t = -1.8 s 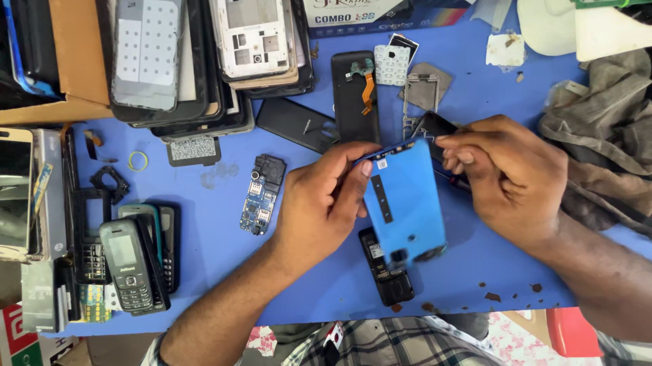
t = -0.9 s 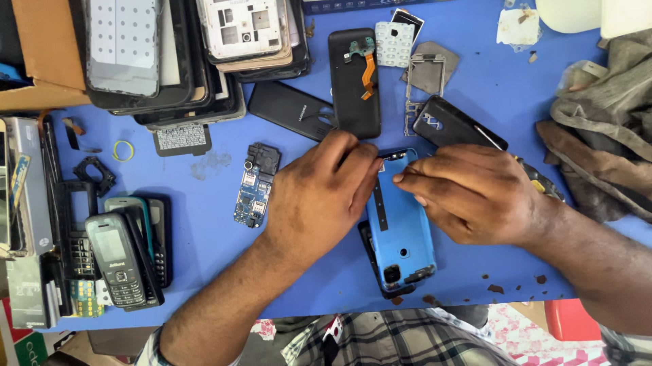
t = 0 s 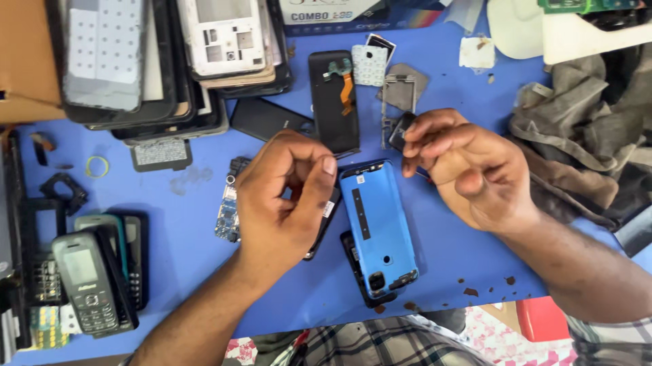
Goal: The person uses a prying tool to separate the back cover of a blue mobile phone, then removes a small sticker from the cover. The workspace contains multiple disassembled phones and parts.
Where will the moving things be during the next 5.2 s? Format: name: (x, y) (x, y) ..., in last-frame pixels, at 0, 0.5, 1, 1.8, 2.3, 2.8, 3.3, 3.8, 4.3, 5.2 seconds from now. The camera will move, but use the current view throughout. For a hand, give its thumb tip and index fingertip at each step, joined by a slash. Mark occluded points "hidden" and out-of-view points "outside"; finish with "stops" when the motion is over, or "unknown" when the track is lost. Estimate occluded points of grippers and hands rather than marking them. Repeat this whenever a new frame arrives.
blue phone back cover: (378, 227) (378, 227) (378, 227) (377, 208) (418, 222) (397, 231) (380, 227) (382, 230) (384, 232) (385, 235)
thin metal prying tool: (345, 155) (408, 171) (389, 191) (378, 195) hidden hidden hidden hidden hidden hidden
left hand: (331, 158)/(325, 167) (348, 175)/(343, 181) (379, 199)/(355, 184) (331, 178)/(320, 170) unknown
right hand: (470, 182)/(430, 152) (433, 176)/(433, 174) (394, 188)/(397, 183) (401, 191)/(389, 188) (420, 212)/(418, 210) (405, 225)/(399, 209) (396, 197)/(392, 191) (393, 201)/(384, 195) (391, 200)/(384, 194) (388, 196)/(387, 193)

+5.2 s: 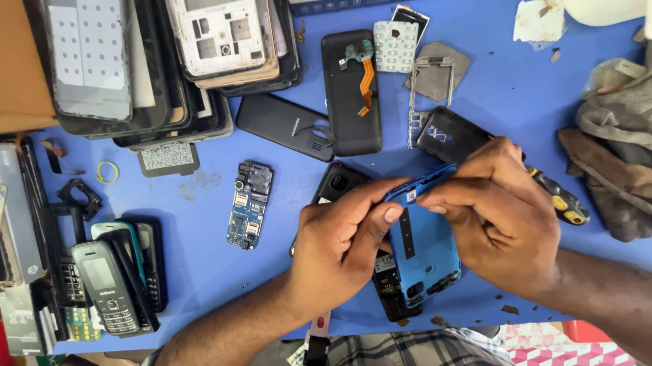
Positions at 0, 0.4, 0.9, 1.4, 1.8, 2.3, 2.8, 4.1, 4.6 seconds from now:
right hand: (430, 196)/(430, 196) (436, 200)/(430, 203) (430, 199)/(431, 197) (431, 203)/(430, 204) (437, 199)/(429, 202) (437, 197)/(428, 200) (433, 197)/(431, 198) (425, 203)/(421, 197) (422, 205)/(416, 199)

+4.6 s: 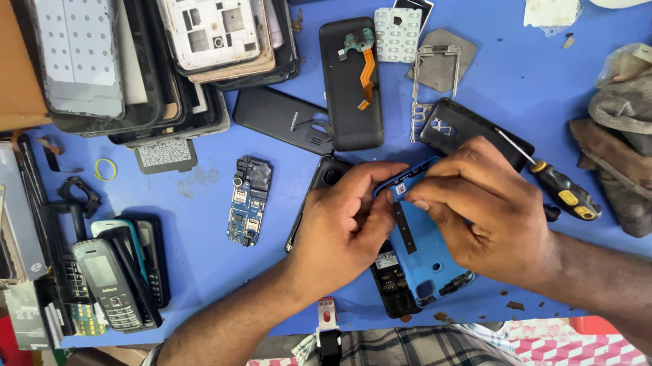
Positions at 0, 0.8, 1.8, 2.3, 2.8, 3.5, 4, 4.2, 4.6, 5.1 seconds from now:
left hand: (391, 197)/(402, 170) (395, 197)/(406, 170) (398, 199)/(408, 171) (397, 198)/(406, 172) (395, 194)/(407, 166) (406, 214)/(407, 150) (402, 213)/(412, 153) (404, 223)/(413, 159) (415, 237)/(418, 161) (415, 236)/(418, 164)
right hand: (422, 198)/(416, 192) (435, 194)/(416, 196) (430, 198)/(419, 197) (432, 195)/(415, 195) (432, 187)/(435, 191) (447, 185)/(456, 179) (438, 203)/(450, 203) (434, 204)/(439, 202) (442, 196)/(437, 203) (447, 193)/(435, 200)

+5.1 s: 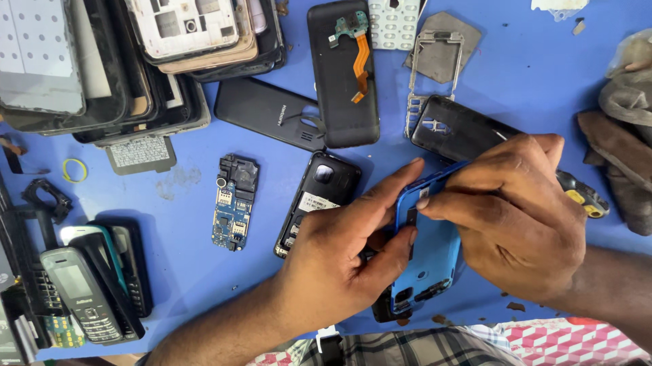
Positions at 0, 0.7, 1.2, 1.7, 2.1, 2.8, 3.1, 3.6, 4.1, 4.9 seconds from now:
blue phone back cover: (428, 239) (435, 235) (435, 232) (438, 232) (440, 231) (440, 235) (439, 236) (438, 238) (438, 238) (437, 228)
left hand: (409, 241)/(412, 163) (414, 240)/(411, 159) (423, 240)/(411, 158) (429, 244)/(414, 159) (434, 251)/(414, 162) (432, 254)/(414, 166) (432, 254)/(416, 169) (431, 256)/(416, 170) (431, 256)/(417, 170) (423, 241)/(409, 157)
right hand: (444, 194)/(431, 203) (463, 196)/(442, 196) (458, 195)/(438, 199) (455, 198)/(442, 197) (456, 197)/(439, 199) (454, 202)/(436, 203) (457, 207)/(436, 205) (455, 208)/(434, 206) (451, 213)/(432, 206) (444, 201)/(455, 201)

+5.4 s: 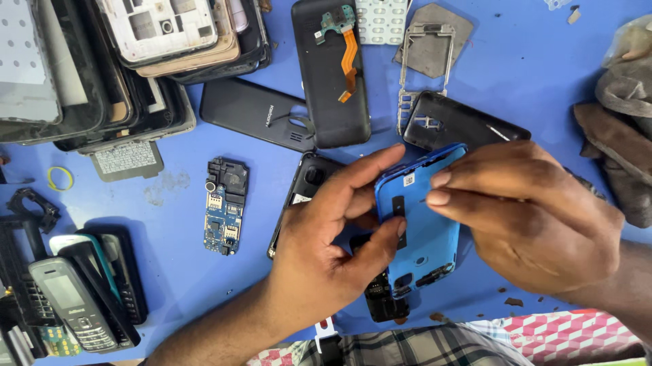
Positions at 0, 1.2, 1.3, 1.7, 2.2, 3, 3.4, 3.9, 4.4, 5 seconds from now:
blue phone back cover: (420, 221) (415, 229) (415, 232) (414, 234) (414, 237) (413, 230) (414, 231) (416, 232) (417, 233) (407, 232)
left hand: (399, 230)/(391, 148) (394, 224)/(393, 153) (396, 224)/(396, 150) (396, 223)/(391, 145) (395, 224)/(399, 153) (394, 225)/(393, 154) (395, 225)/(392, 154) (396, 224)/(382, 146) (397, 225)/(392, 149) (389, 225)/(376, 141)
right hand: (445, 189)/(442, 194) (444, 184)/(413, 187) (445, 184)/(414, 188) (446, 187)/(416, 190) (439, 197)/(413, 198) (449, 192)/(416, 194) (444, 194)/(418, 199) (442, 198)/(414, 202) (432, 198)/(410, 203) (426, 182)/(414, 180)

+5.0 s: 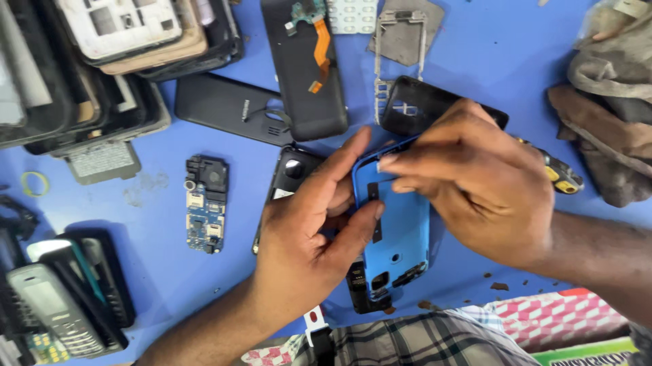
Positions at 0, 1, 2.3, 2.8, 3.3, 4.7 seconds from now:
blue phone back cover: (393, 220) (432, 241) (474, 292) (437, 320) (443, 296) (405, 200)
left hand: (376, 214)/(356, 130) (375, 352)/(350, 292) (322, 335)/(321, 338) unknown
right hand: (410, 169)/(396, 167) (476, 151)/(481, 164) (520, 206)/(529, 239) (457, 247)/(454, 283) (484, 228)/(476, 249) (437, 153)/(436, 152)

